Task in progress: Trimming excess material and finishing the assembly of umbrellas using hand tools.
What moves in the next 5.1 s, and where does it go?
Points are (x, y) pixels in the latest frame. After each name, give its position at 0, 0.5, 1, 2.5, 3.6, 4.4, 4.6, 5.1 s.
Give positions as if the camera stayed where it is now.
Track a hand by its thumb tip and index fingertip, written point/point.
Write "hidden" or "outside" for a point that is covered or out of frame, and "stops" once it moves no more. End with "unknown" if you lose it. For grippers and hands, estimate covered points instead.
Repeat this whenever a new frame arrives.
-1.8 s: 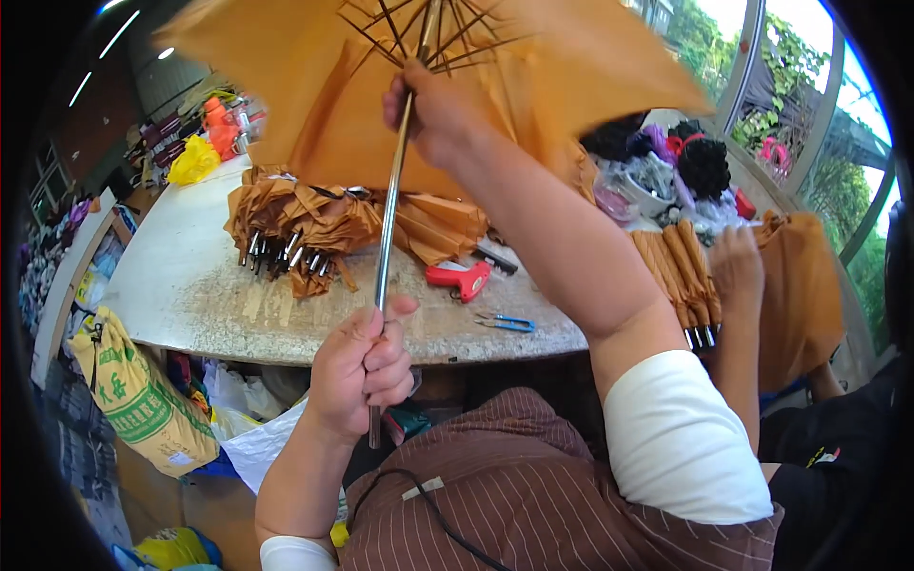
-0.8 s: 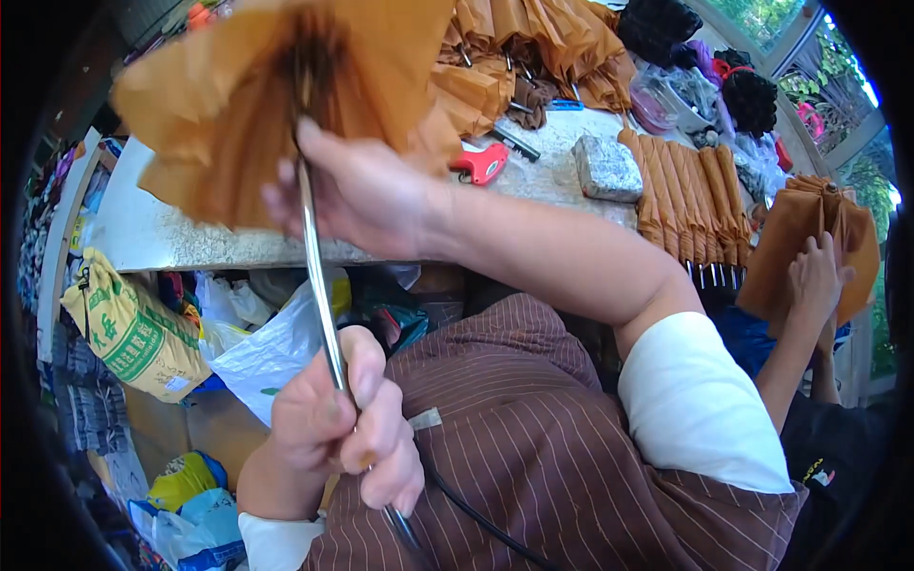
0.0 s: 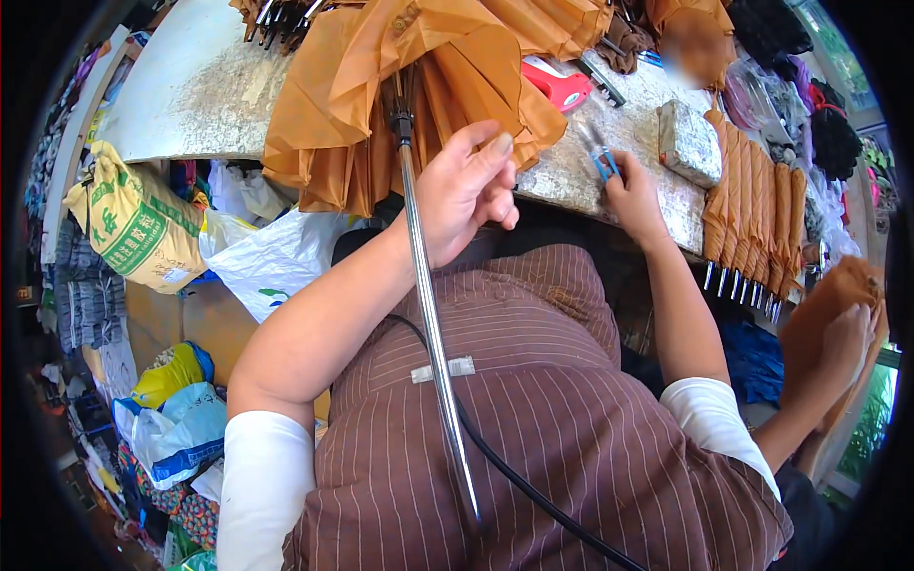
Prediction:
blue thread snips: (601, 157) (565, 193) (505, 213) (462, 260) (478, 226) (479, 232) (483, 218) (476, 246)
left hand: (498, 135)/(518, 132) (456, 225)/(463, 238) (432, 226)/(425, 215) (393, 253)/(389, 240) (419, 239)/(407, 205) (427, 234)/(420, 190) (427, 218)/(427, 184) (417, 266)/(420, 260)
right hand: (607, 177)/(604, 153) (584, 200)/(554, 172) (521, 226)/(514, 207) (490, 263)/(488, 237) (471, 219)/(457, 226) (475, 219)/(455, 231) (480, 203)/(456, 215) (480, 253)/(476, 257)

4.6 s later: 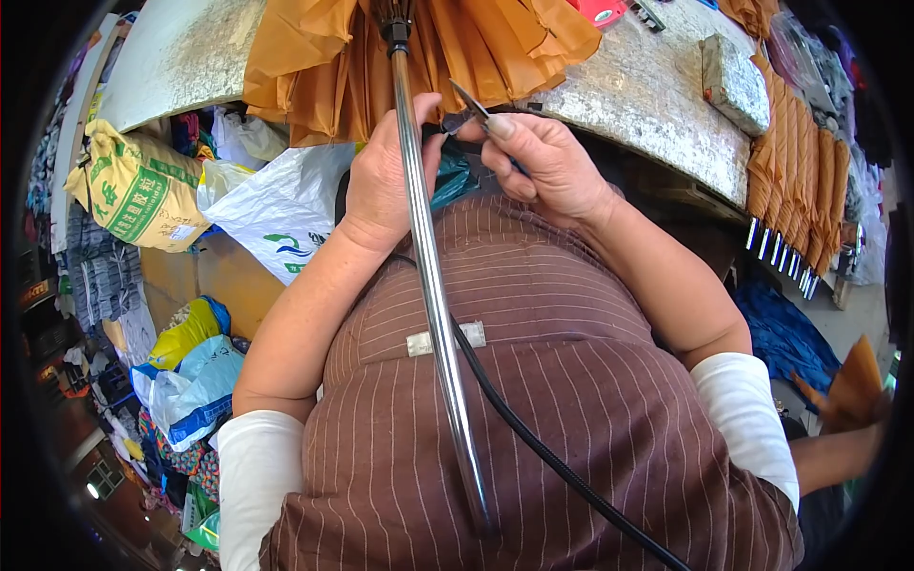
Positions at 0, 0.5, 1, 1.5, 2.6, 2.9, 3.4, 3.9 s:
orange umbrella with metal shaft: (396, 29) (397, 28) (396, 27) (400, 27) (418, 28) stops
blue thread snips: (488, 124) (487, 168) (482, 165) (483, 156) (425, 180) (413, 187) (419, 168) (423, 172)
left hand: (433, 144)/(431, 104) (422, 199)/(426, 192) (412, 196)/(417, 200) (405, 195)/(411, 196) (354, 186)/(353, 174) (347, 178)/(348, 168) (345, 149)/(349, 144) (342, 155)/(344, 148)
right hand: (493, 121)/(465, 137) (495, 183)/(492, 189) (488, 177)/(488, 189) (489, 168)/(473, 185) (410, 174)/(411, 182) (397, 195)/(401, 198) (413, 180)/(429, 186) (409, 162)/(416, 189)

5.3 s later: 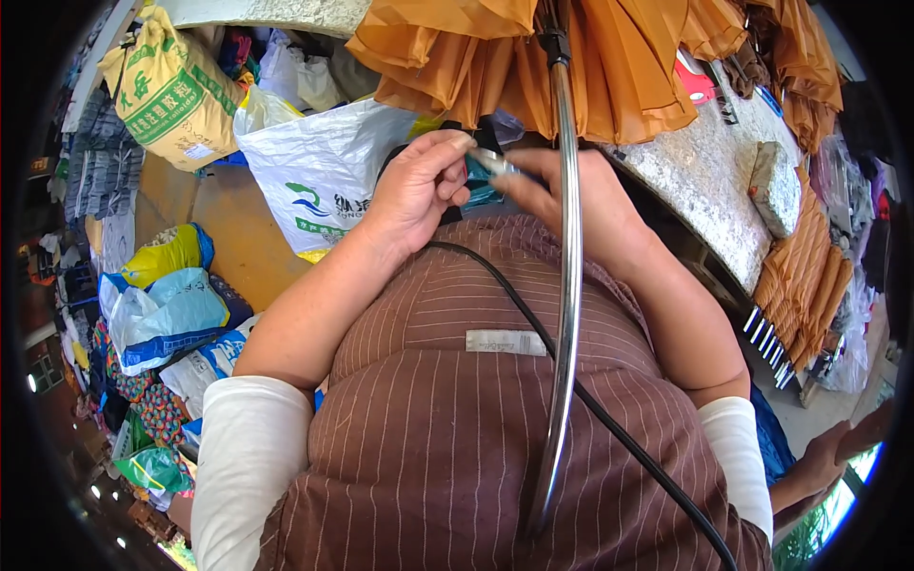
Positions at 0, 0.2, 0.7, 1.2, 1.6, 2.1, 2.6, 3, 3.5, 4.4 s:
orange umbrella with metal shaft: (554, 43) (547, 40) (601, 16) (571, 45) outside (473, 23) (467, 40) (470, 42) (473, 40) (468, 26)
blue thread snips: (503, 167) (576, 212) (556, 218) (624, 203) (630, 188) (678, 139) (622, 130) (563, 136) (535, 164) (669, 134)
left hand: (455, 137)/(468, 142) (458, 152)/(482, 163) (513, 129)/(589, 127) (582, 194)/(597, 169) (507, 162)/(574, 120) (530, 109)/(555, 96) (445, 168)/(467, 164) (385, 165)/(395, 156) (394, 139)/(398, 142) (459, 104)/(515, 103)
right hand: (513, 187)/(521, 177) (572, 238)/(576, 224) (557, 235)/(568, 224) (625, 219)/(625, 210) (628, 196)/(604, 191) (674, 144)/(642, 135) (639, 154)/(626, 139) (568, 166)/(580, 150) (533, 188)/(544, 171) (663, 143)/(665, 148)

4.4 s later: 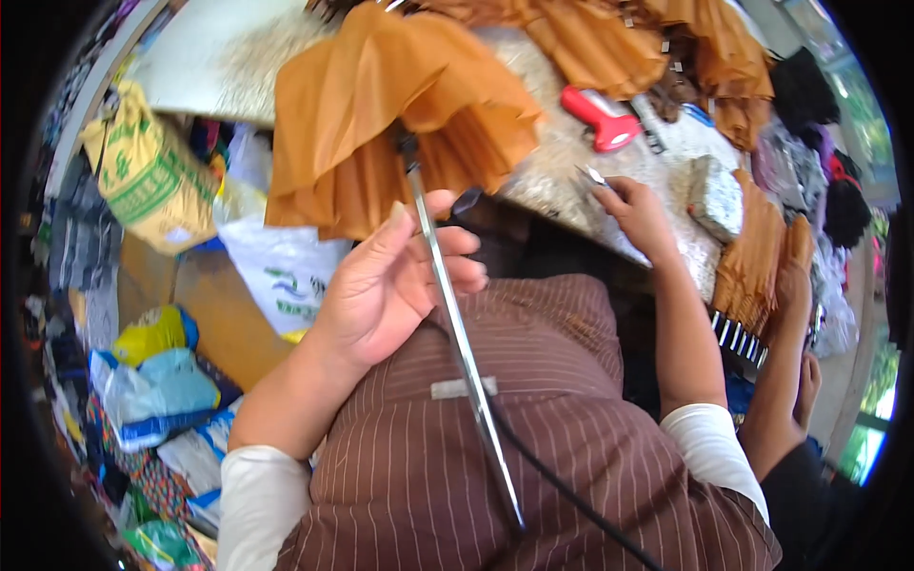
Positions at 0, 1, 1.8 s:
orange umbrella with metal shaft: (406, 136) outside outside
left hand: (405, 208)/(452, 197) (431, 209)/(432, 151) (412, 97)/(414, 95)

